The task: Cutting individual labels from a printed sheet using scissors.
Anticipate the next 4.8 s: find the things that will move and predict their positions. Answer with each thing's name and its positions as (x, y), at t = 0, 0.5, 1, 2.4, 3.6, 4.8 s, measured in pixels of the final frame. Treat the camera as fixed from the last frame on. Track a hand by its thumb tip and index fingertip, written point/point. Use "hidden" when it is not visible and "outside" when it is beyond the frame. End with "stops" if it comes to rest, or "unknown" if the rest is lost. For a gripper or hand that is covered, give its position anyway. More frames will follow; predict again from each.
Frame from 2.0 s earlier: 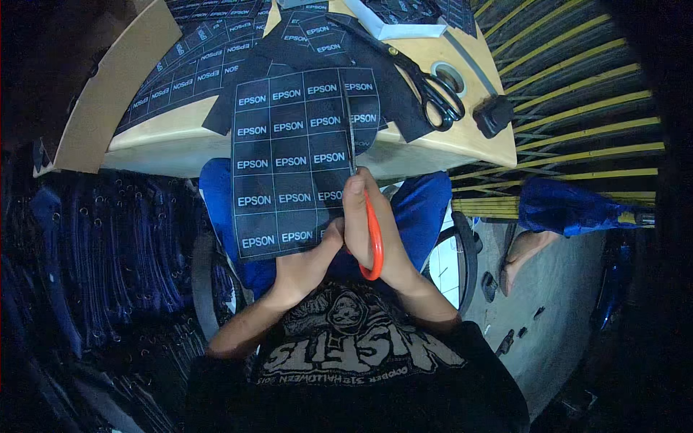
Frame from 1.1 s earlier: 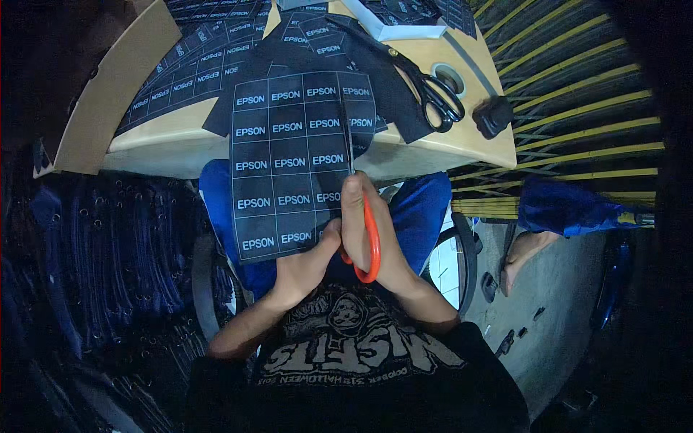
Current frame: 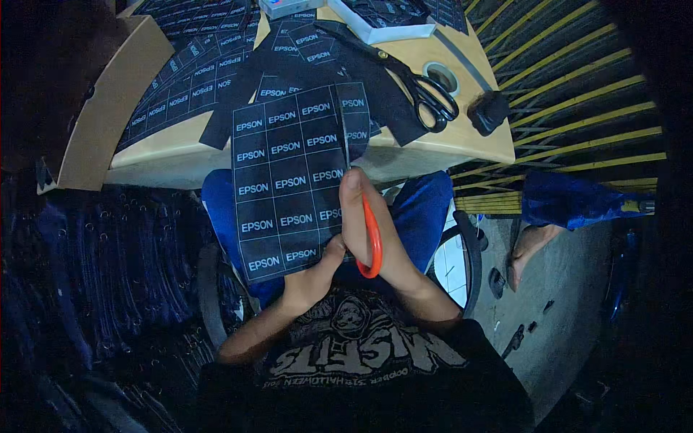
red-handled scissors: (360, 195) (359, 194) (358, 194) (358, 184) (363, 176) (361, 172)
right hand: (347, 174)/(336, 186) (348, 172)/(338, 187) (346, 173)/(337, 189) (346, 164)/(336, 181) (353, 153)/(342, 172) (349, 149)/(341, 173)

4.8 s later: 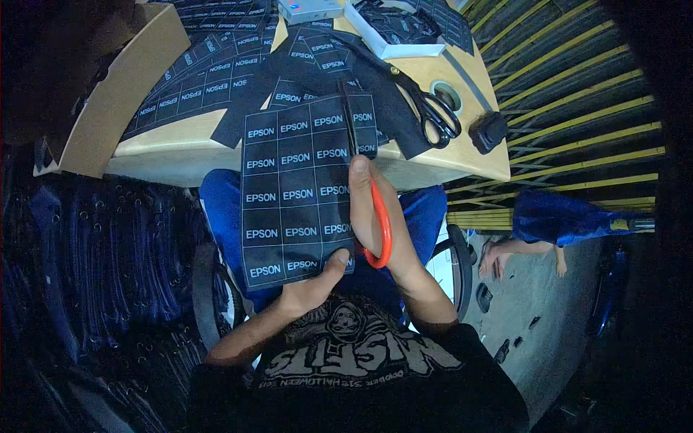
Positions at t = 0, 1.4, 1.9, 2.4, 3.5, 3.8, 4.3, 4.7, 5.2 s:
red-handled scissors: (368, 182) (414, 97) (434, 158) (359, 170) (380, 262) (351, 243) (346, 234) stops
black EPSON label sheet: (298, 193) (269, 132) (280, 126) (277, 129) (278, 120) (278, 122) (276, 125) stops
narrow EPSON label strip: (364, 132) (354, 116) stops
left hand: (342, 258)/(338, 236) (308, 176)/(310, 180) (314, 172)/(313, 180) (305, 176)/(313, 181) (306, 177)/(311, 186) (311, 181)/(312, 184) stops
right hand: (360, 159)/(348, 181) (447, 53)/(394, 85) (424, 142)/(410, 162) (325, 185)/(345, 171) (367, 276)/(368, 264) (335, 254)/(338, 246) (329, 244)/(333, 237) (325, 251)/(330, 234) (322, 251)/(329, 236)

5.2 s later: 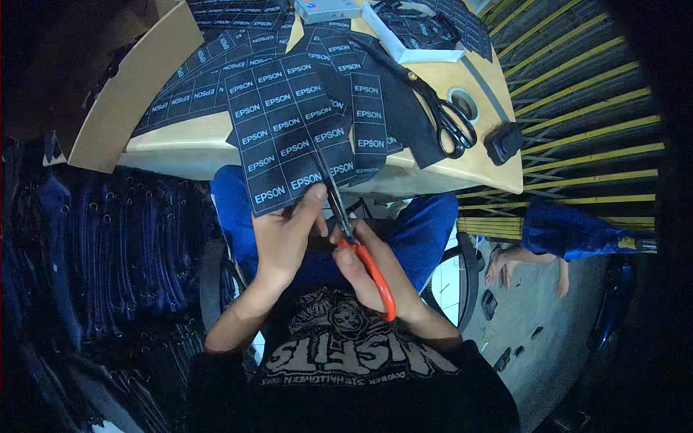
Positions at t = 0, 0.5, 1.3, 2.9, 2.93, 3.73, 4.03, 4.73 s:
black EPSON label sheet: (288, 131) (288, 132) (284, 133) (280, 142) (280, 142) (289, 143) (287, 144) (286, 147)
left hand: (319, 188)/(319, 189) (317, 190)/(317, 191) (315, 190)/(315, 195) (316, 199)/(315, 195) (316, 198)/(315, 195) (319, 200)/(316, 200) (317, 202)/(315, 201) (313, 204)/(312, 204)
right hand: (331, 256)/(338, 241) (337, 248)/(337, 242) (327, 250)/(341, 246) (327, 245)/(331, 239) (328, 244)/(331, 240) (331, 238)/(330, 232) (327, 240)/(331, 229) (330, 239)/(328, 236)

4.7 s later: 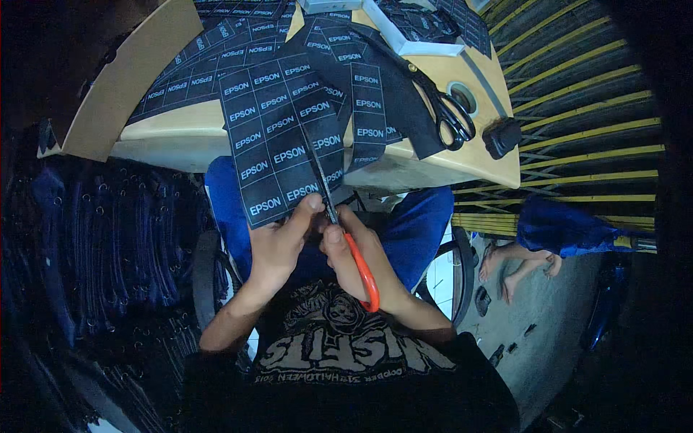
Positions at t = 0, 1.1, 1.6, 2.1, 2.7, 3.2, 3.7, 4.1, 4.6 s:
red-handled scissors: (339, 226) (333, 228) (331, 226) (331, 217) (333, 213) (332, 213) (330, 212) (328, 209) (325, 208)
right hand: (328, 229)/(325, 227) (316, 228)/(327, 228) (314, 231)/(321, 227) (323, 212)/(318, 212) (325, 208)/(317, 208) (325, 207)/(318, 214) (323, 207)/(318, 214) (322, 202)/(318, 216) (318, 203)/(317, 216)

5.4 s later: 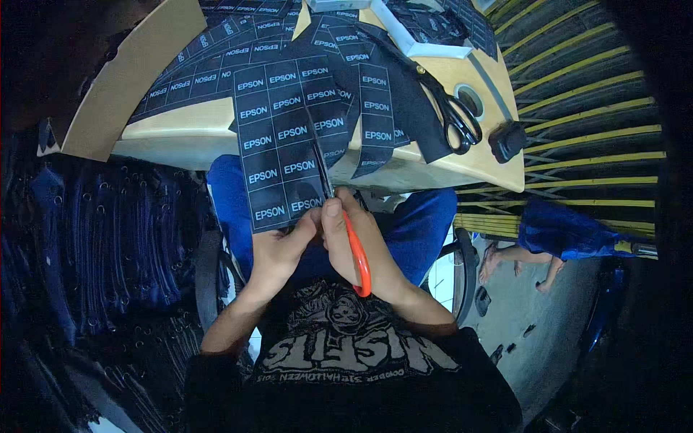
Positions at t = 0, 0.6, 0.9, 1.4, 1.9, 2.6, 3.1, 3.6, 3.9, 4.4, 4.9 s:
red-handled scissors: (337, 205) (336, 205) (336, 206) (337, 202) (337, 201) (338, 200) (336, 200) (337, 196) (336, 194) (334, 191) (334, 186)
left hand: (312, 217)/(314, 201) (313, 217)/(313, 198) (313, 218)/(311, 196) (316, 222)/(314, 201) (317, 225)/(314, 205) (318, 225)/(315, 204) (315, 224)/(313, 203) (317, 226)/(314, 204) stops
right hand: (329, 200)/(324, 211) (330, 201)/(324, 215) (327, 203)/(325, 215) (330, 197)/(327, 206) (327, 200)/(328, 201) (331, 196)/(326, 203) (328, 196)/(324, 206) (327, 191)/(327, 201) (327, 188)/(325, 197) (326, 186)/(323, 197) (327, 178)/(321, 196)

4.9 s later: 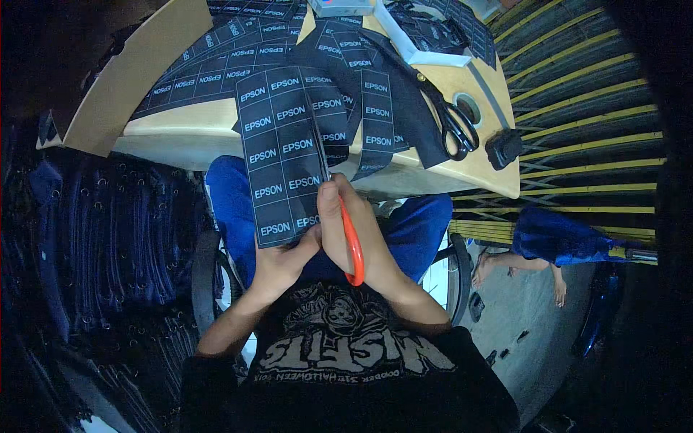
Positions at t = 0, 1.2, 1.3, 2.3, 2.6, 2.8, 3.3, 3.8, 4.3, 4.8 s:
red-handled scissors: (334, 189) (333, 186) (334, 183) (337, 182) (336, 182) (337, 179) (338, 177) (337, 175) (336, 172) (339, 166)
black EPSON label sheet: (295, 153) (294, 154) (295, 156) (296, 156) (296, 157) (295, 161) (297, 163) (295, 164) (292, 162) (295, 167)
right hand: (328, 181)/(320, 199) (326, 176)/(324, 198) (322, 176)/(324, 192) (328, 169)/(320, 186) (329, 168)/(320, 187) (326, 167)/(323, 184) (329, 160)/(323, 181) (328, 158)/(321, 178) (327, 156)/(318, 175) (331, 149)/(318, 169)

